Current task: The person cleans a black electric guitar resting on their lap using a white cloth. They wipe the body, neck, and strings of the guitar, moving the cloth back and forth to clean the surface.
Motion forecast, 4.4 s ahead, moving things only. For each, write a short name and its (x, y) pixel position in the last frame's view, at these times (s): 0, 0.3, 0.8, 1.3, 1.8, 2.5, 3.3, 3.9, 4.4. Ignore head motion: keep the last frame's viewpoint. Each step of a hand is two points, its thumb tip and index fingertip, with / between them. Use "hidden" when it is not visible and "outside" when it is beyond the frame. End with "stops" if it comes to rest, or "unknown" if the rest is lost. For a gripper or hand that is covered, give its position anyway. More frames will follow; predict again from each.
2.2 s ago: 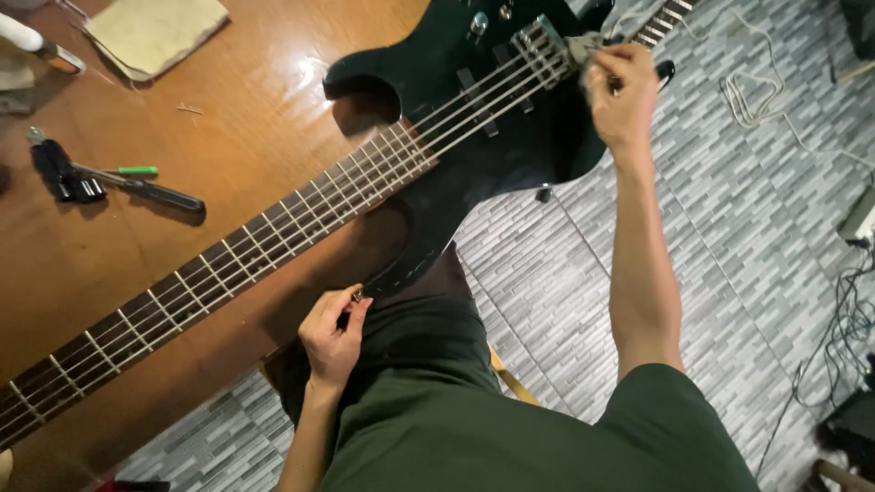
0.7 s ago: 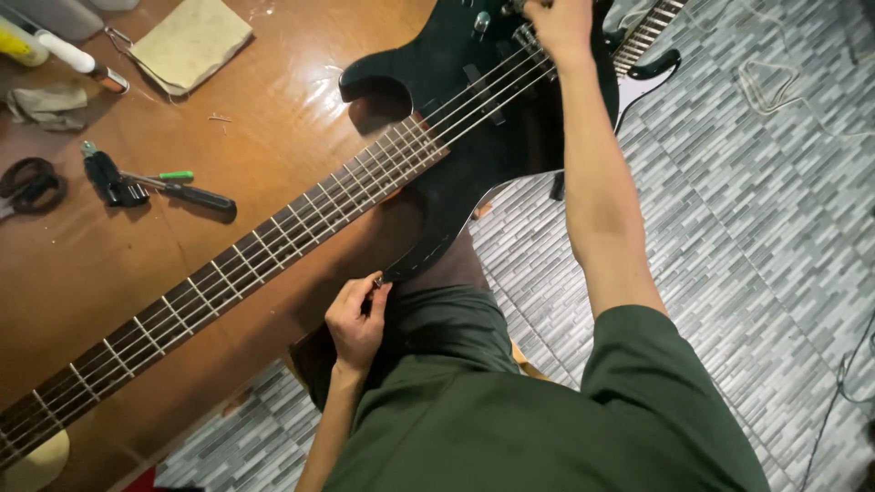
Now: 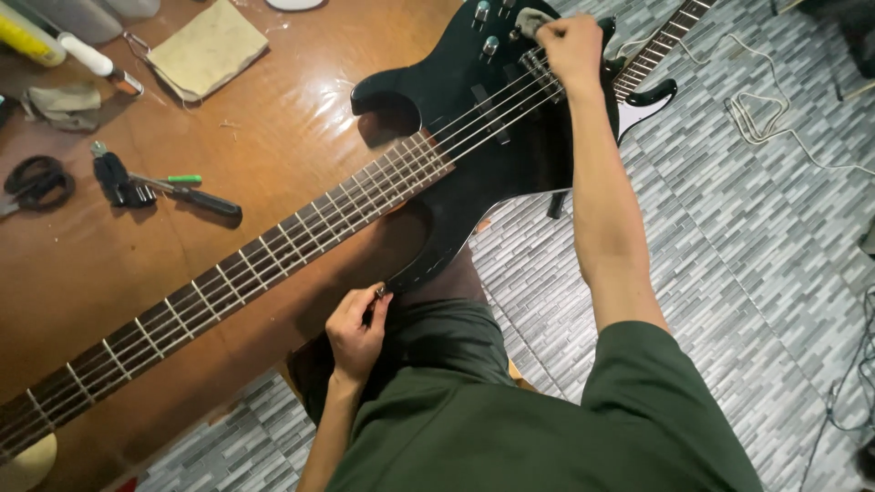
pale grey cleaning cloth: (535, 25) (575, 43) (575, 59) (544, 35) (586, 76) (574, 91) (550, 48) (575, 77) (527, 60)
right hand: (542, 31)/(536, 41) (582, 50)/(574, 47) (576, 68)/(567, 67) (541, 37)/(540, 36) (583, 74)/(581, 71) (568, 67)/(568, 63) (543, 33)/(542, 57) (569, 98)/(566, 88) (532, 57)/(529, 62)

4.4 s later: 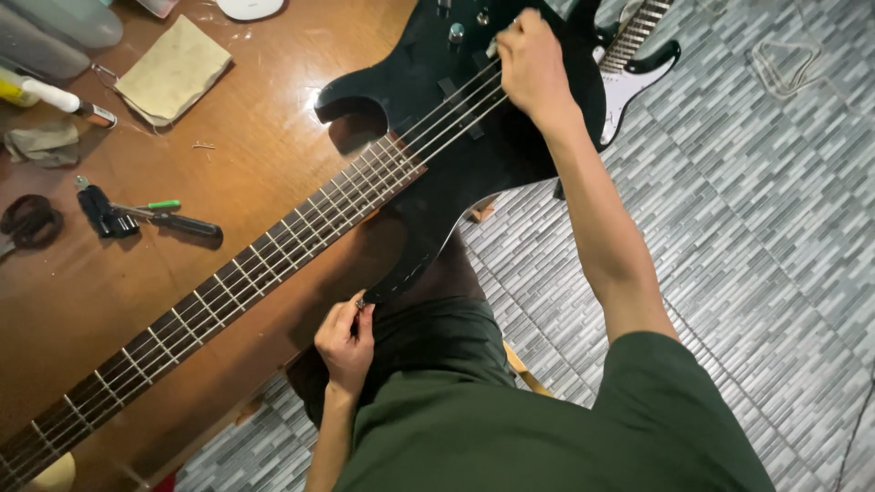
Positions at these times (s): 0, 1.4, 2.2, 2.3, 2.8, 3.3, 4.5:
pale grey cleaning cloth: (498, 45) (415, 245) (363, 255) (353, 259) (361, 248) (420, 152) (525, 73)
left hand: (367, 304)/(364, 294) (354, 318)/(331, 293) (337, 243)/(341, 262) (326, 229)/(336, 246) (325, 228)/(336, 233) (396, 122)/(367, 90) (290, 246)/(253, 228)
right hand: (501, 41)/(500, 47) (414, 202)/(409, 199) (383, 245)/(389, 240) (370, 269)/(373, 251) (392, 245)/(396, 245) (444, 144)/(467, 118) (521, 65)/(562, 23)

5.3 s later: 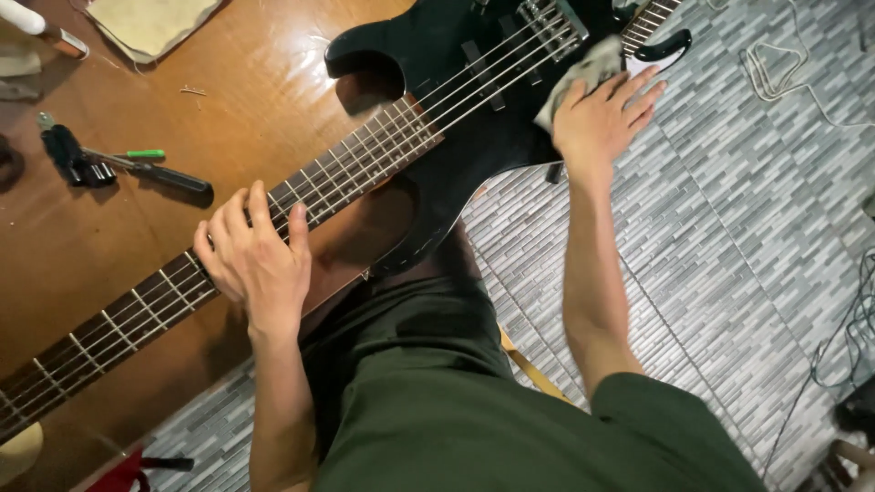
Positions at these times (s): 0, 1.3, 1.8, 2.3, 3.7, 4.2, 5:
pale grey cleaning cloth: (581, 82) (416, 20) (407, 7) (434, 27) (424, 32) outside (399, 49)
right hand: (567, 88)/(615, 78) (373, 88)/(400, 14) (380, 41)/outside (365, 26)/outside (396, 14)/(407, 12) outside (358, 103)/(402, 36)

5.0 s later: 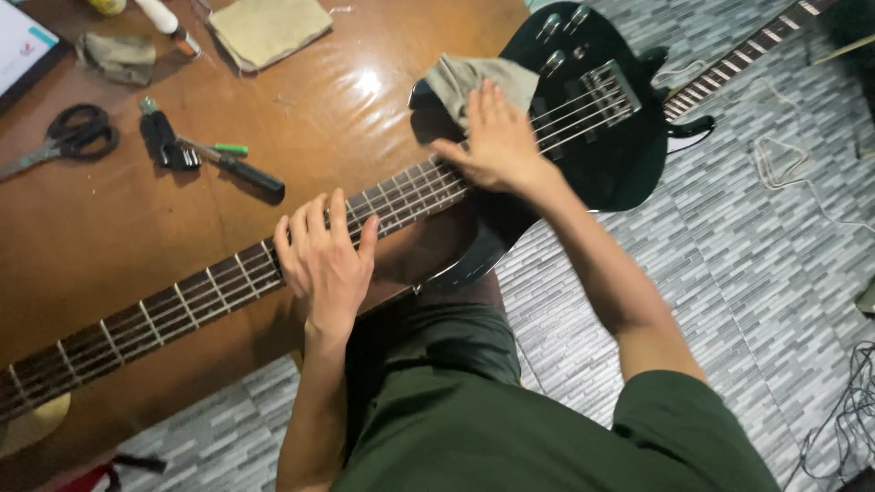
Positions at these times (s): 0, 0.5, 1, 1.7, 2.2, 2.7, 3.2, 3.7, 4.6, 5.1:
pale grey cleaning cloth: (479, 87) (513, 67) (530, 67) (448, 87) (519, 63) (498, 49) (498, 56) (503, 65) (524, 68) (527, 152)
right hand: (435, 127)/(480, 77) (453, 113)/(497, 66) (522, 93)/(530, 103) (485, 91)/(467, 86) (548, 57)/(532, 50) (502, 84)/(497, 82) (510, 95)/(496, 89) (520, 86)/(505, 78) (563, 78)/(551, 67) (483, 222)/(507, 175)

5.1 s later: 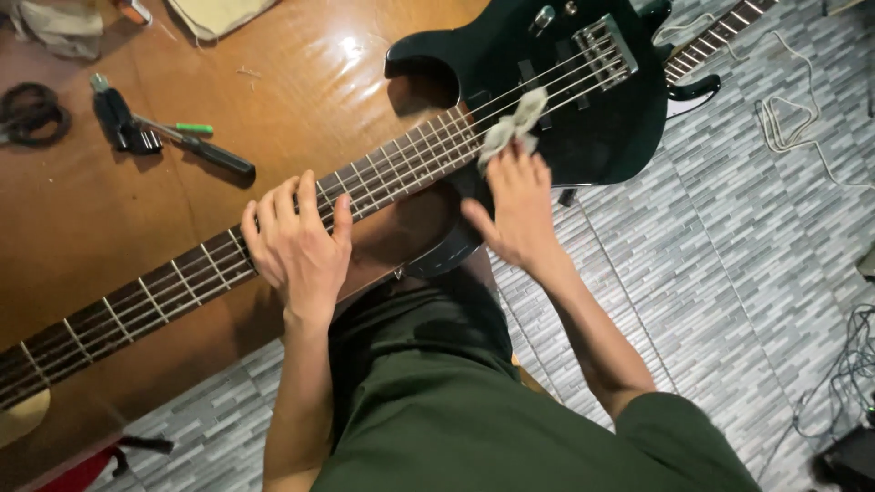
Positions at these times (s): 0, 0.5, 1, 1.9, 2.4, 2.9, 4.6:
pale grey cleaning cloth: (511, 131) (561, 179) (532, 150) (569, 155) (488, 163) (527, 176) (472, 173)
left hand: (349, 200)/(310, 180) (377, 215)/(351, 183) (395, 215)/(387, 207) (402, 268)/(402, 249) (397, 272)/(404, 256) (396, 271)/(406, 260) (359, 280)/(377, 274)
right hand: (466, 208)/(491, 157) (577, 186)/(569, 171) (500, 190)/(510, 158) (537, 207)/(534, 170) (474, 203)/(470, 176) (522, 204)/(517, 198) (490, 212)/(480, 204)

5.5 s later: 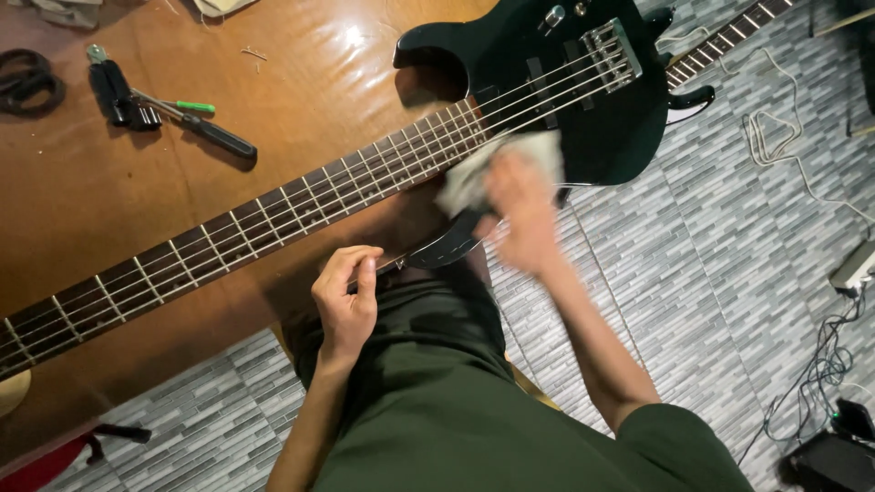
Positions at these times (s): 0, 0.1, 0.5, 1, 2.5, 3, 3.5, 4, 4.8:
pale grey cleaning cloth: (499, 169) (431, 234) (416, 241) (487, 189) (639, 110) (610, 123) (608, 126) (639, 46) outside
left hand: (370, 255)/(382, 253) (368, 255)/(380, 252) (365, 257)/(380, 255) (368, 261)/(384, 256) (449, 247)/(442, 227) (443, 251)/(439, 231) (434, 249)/(433, 231) (429, 249)/(432, 237) (434, 237)/(431, 229)
right hand: (473, 231)/(482, 175) (442, 299)/(435, 228) (431, 304)/(427, 234) (471, 259)/(480, 199) (619, 121)/(647, 102) (584, 147)/(605, 119) (592, 129)/(608, 118) (643, 60)/(637, 21) outside

